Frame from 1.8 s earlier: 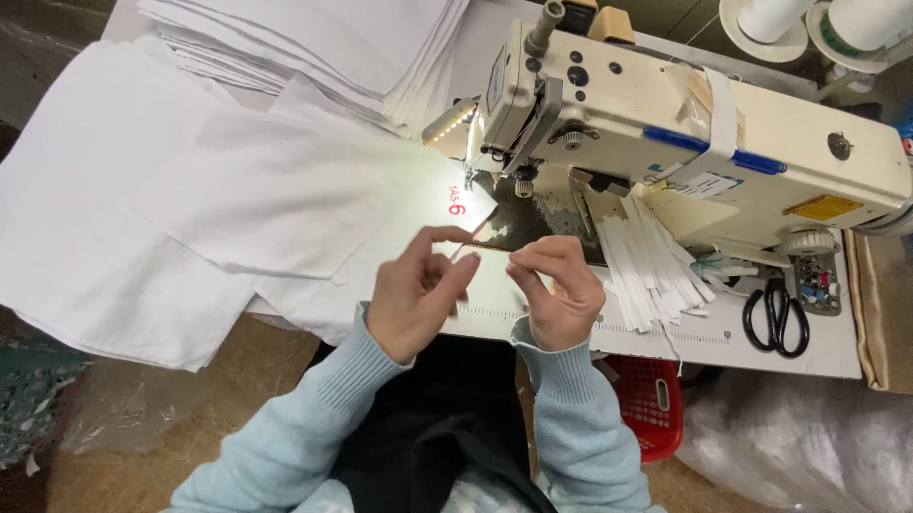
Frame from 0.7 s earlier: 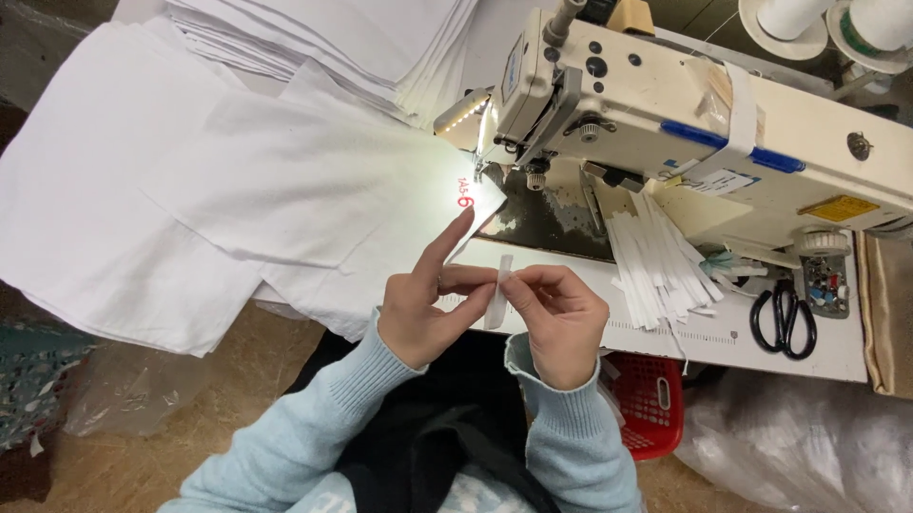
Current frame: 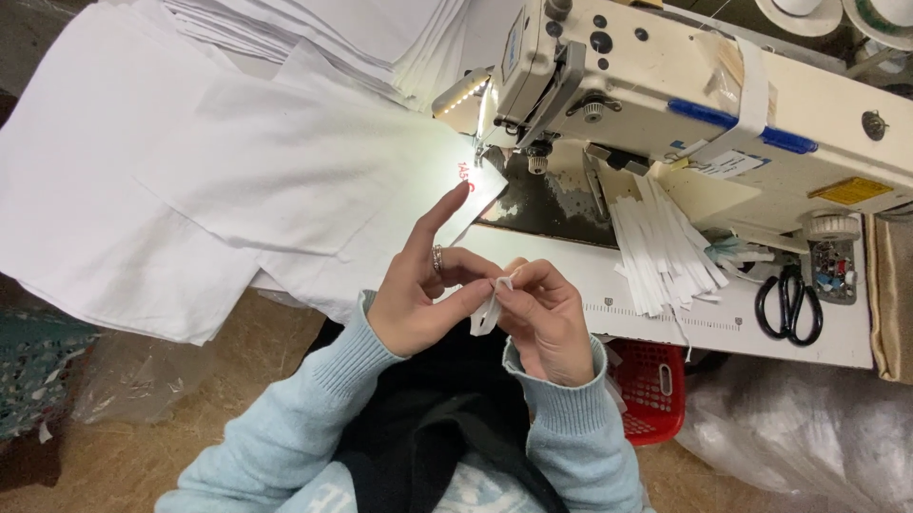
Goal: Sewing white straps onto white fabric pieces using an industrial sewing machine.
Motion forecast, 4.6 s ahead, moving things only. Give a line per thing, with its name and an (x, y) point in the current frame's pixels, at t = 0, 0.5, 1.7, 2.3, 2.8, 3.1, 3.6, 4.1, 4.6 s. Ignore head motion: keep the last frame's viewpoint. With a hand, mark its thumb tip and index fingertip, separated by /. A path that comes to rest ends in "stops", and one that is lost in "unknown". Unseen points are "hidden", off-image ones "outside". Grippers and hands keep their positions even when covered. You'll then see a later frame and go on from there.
white fabric piece marked 1A5-6: (314, 178) (314, 178) (314, 178) (321, 156) (318, 146) (316, 142) (317, 144) (316, 149) (323, 163)
white strap: (488, 304) (474, 312) (499, 236) (480, 165) (475, 146) (474, 143) (477, 141) (479, 141) (489, 145)
left hand: (490, 286)/(461, 186) (480, 293)/(466, 188) (482, 211)/(489, 186) (472, 192)/(479, 178) (456, 177)/(471, 155) (455, 175)/(470, 152) (452, 172)/(469, 149) (452, 173)/(470, 151) (346, 274)/(371, 235)
right hand: (500, 288)/(516, 287) (494, 298)/(507, 295) (495, 223)/(497, 222) (492, 172)/(495, 173) (484, 176)/(482, 155) (483, 176)/(478, 150) (493, 171)/(483, 149) (511, 141)/(486, 144) (463, 214)/(461, 199)

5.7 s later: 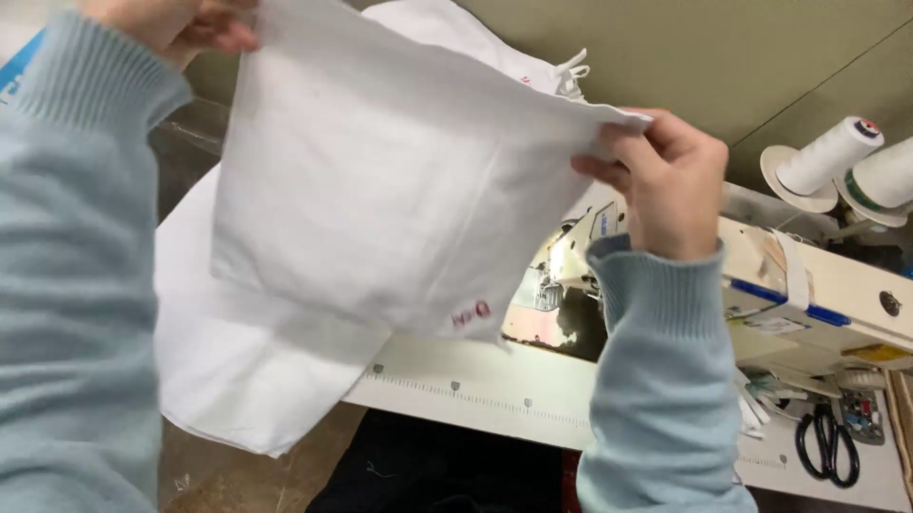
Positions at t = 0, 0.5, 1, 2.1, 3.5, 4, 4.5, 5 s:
white fabric piece marked 1A5-6: (392, 178) outside (430, 88) (452, 150) stops
white fabric piece marked 1A5-5: (250, 342) (250, 342) (250, 342) (257, 307) (428, 283) (444, 291) (426, 302) (426, 302)
white strap: (502, 343) (530, 189) (554, 52) (562, 71) hidden hidden hidden hidden
white strap: hidden hidden hidden hidden hidden hidden (717, 351) (726, 382)
left hand: outside outside (279, 86)/(299, 91) (311, 211)/(319, 209) (535, 324)/(545, 293) (542, 391)/(550, 353) (615, 415)/(622, 401) (680, 444)/(684, 415)
right hand: (604, 135)/(599, 120) (544, 62)/(524, 59) (487, 197)/(466, 189) (393, 286)/(416, 268) (550, 334)/(558, 314) (716, 366)/(727, 366) (710, 349)/(717, 348) (751, 371)/(764, 374)

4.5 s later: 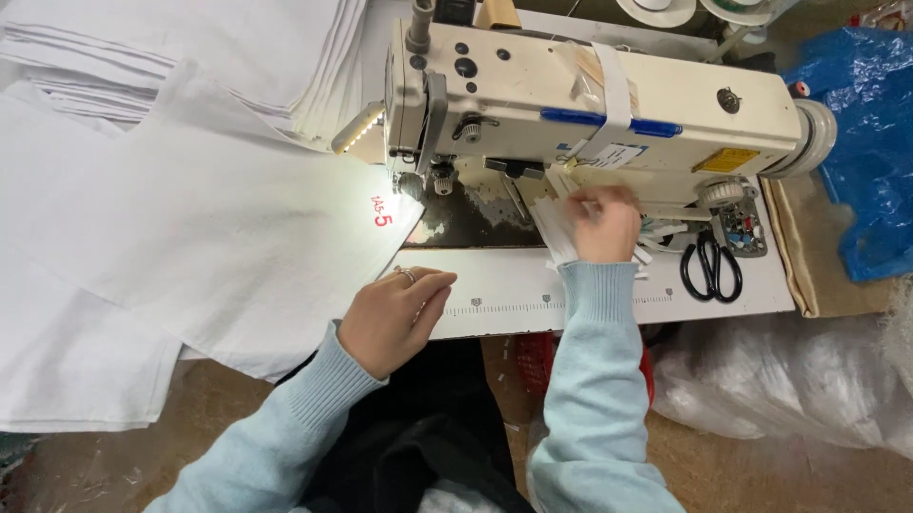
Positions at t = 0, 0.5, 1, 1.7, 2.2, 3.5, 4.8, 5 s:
white fabric piece marked 1A5-5: (214, 221) (214, 221) (214, 221) (214, 221) (214, 221) (214, 221) (201, 203) (203, 201)
white strap: (573, 204) (555, 234) (416, 318) (401, 326) (405, 336) (400, 359) (386, 186) (385, 180)
left hand: (444, 294)/(454, 279) (481, 303)/(498, 273) (419, 266)/(424, 240) (417, 301)/(351, 221) (417, 317)/(366, 226) (416, 316)/(390, 226) (394, 214)/(399, 204) (391, 214)/(399, 202)
right hand: (567, 203)/(572, 201) (578, 212)/(590, 211) (460, 337)/(463, 341) (430, 295)/(438, 294) (431, 305)/(444, 289) (442, 322)/(435, 326) (412, 207)/(411, 201) (412, 206)/(418, 207)

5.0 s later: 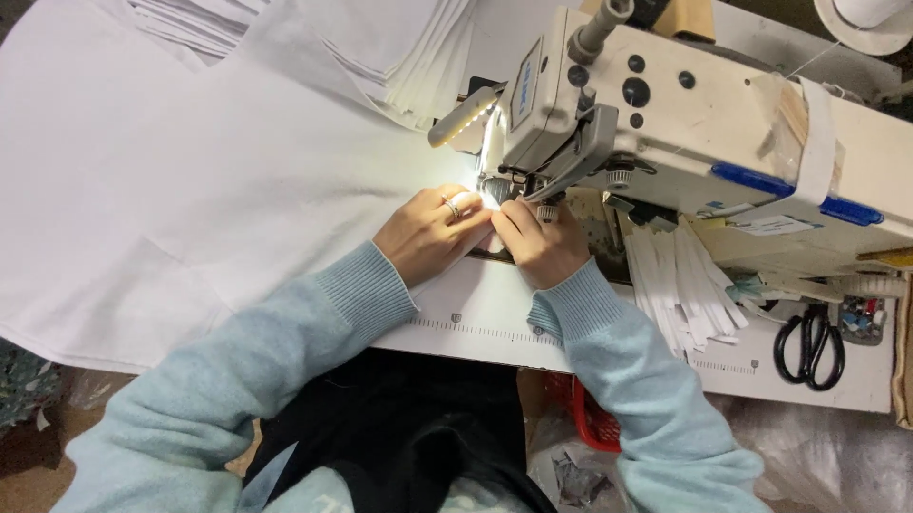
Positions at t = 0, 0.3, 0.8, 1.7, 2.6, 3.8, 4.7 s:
white fabric piece marked 1A5-5: (278, 171) (275, 162) (264, 156) (263, 168) (276, 214) outside outside
white strap: (489, 204) (486, 200) (476, 188) (482, 190) (477, 197) outside outside
left hand: (476, 224)/(488, 213) (465, 222)/(477, 205) (459, 208)/(472, 191) (462, 206)/(471, 186) (307, 363)/(335, 341) outside (189, 176)/(207, 146)
right hand: (500, 219)/(505, 219) (492, 233)/(489, 212) (488, 218)/(482, 189) (517, 185)/(488, 180) (395, 346)/(385, 319) outside (265, 207)/(294, 201)

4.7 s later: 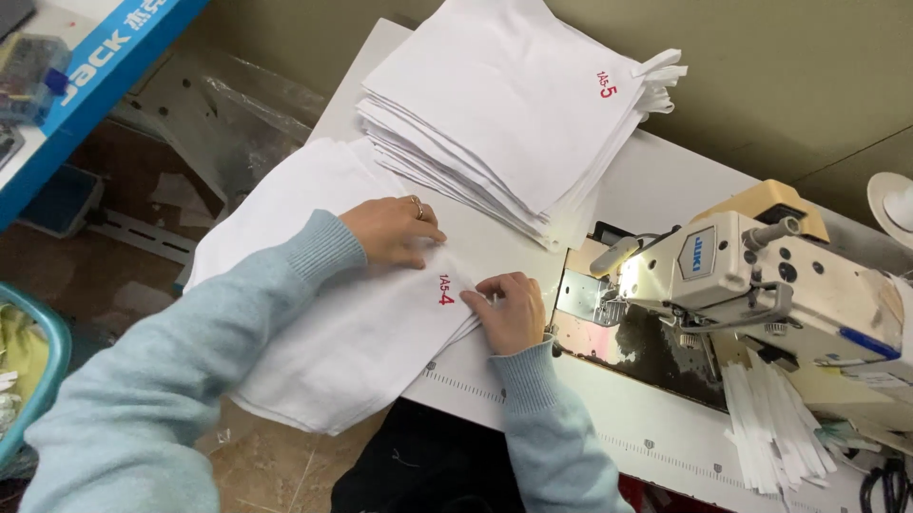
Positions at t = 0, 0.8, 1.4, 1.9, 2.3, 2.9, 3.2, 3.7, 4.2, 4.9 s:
white fabric piece marked 1A5-4: (335, 299) (449, 317) (482, 295) (491, 302) (488, 310) stops
white strap: hidden hidden hidden hidden hidden (794, 406) (795, 412) (760, 440) (742, 450) (736, 479)
white strap: hidden hidden hidden hidden hidden (741, 410) (727, 407) (734, 429) (720, 392) (720, 392)
left hand: (419, 264)/(435, 244) (558, 259)/(566, 249) (616, 339)/(622, 298) (596, 407)/(602, 364) (673, 457)/(678, 429) (762, 460)/(763, 454) (769, 449)/(767, 439) (763, 414)/(726, 395) (752, 440)/(706, 412) (729, 461)/(701, 436)
right hand: (463, 294)/(482, 293) (604, 336)/(618, 328) (625, 339)/(644, 317) (774, 405)/(786, 413) (785, 413)/(791, 418) (826, 448)/(824, 438) (818, 451)/(812, 438) (799, 474)/(825, 453) (741, 483)/(756, 486) (742, 475)/(751, 454)

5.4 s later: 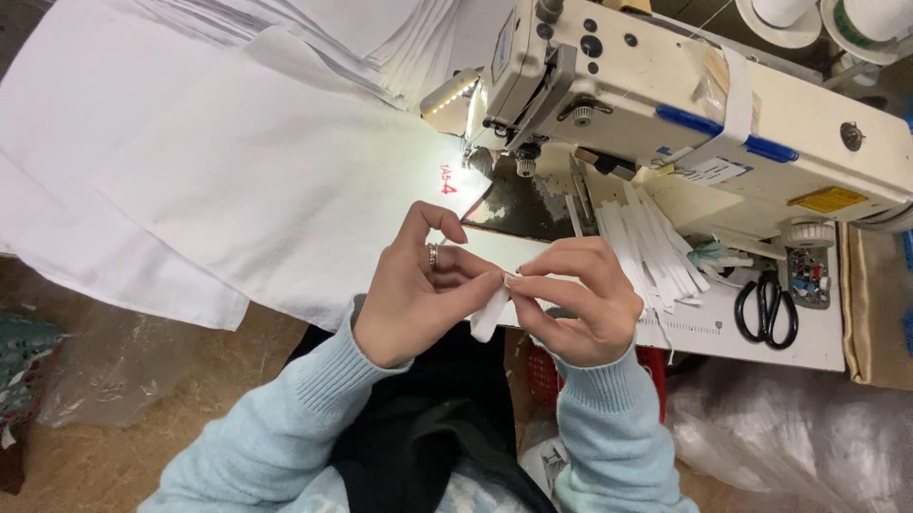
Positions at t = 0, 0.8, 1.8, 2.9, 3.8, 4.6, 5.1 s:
white fabric piece marked 1A5-4: (307, 178) (307, 178) (281, 151) (283, 149) (281, 169) outside outside
white strap: (491, 308) (486, 242) (455, 153) (461, 128) (478, 128) (378, 174) outside
left hand: (495, 282)/(460, 243) (479, 218)/(464, 217) (454, 196)/(462, 176) (448, 174)/(454, 153) (311, 297)/(332, 276) unknown
right hand: (503, 282)/(511, 284) (489, 226)/(488, 225) (467, 191)/(465, 181) (496, 143)/(478, 138) (359, 287)/(338, 266) outside outside

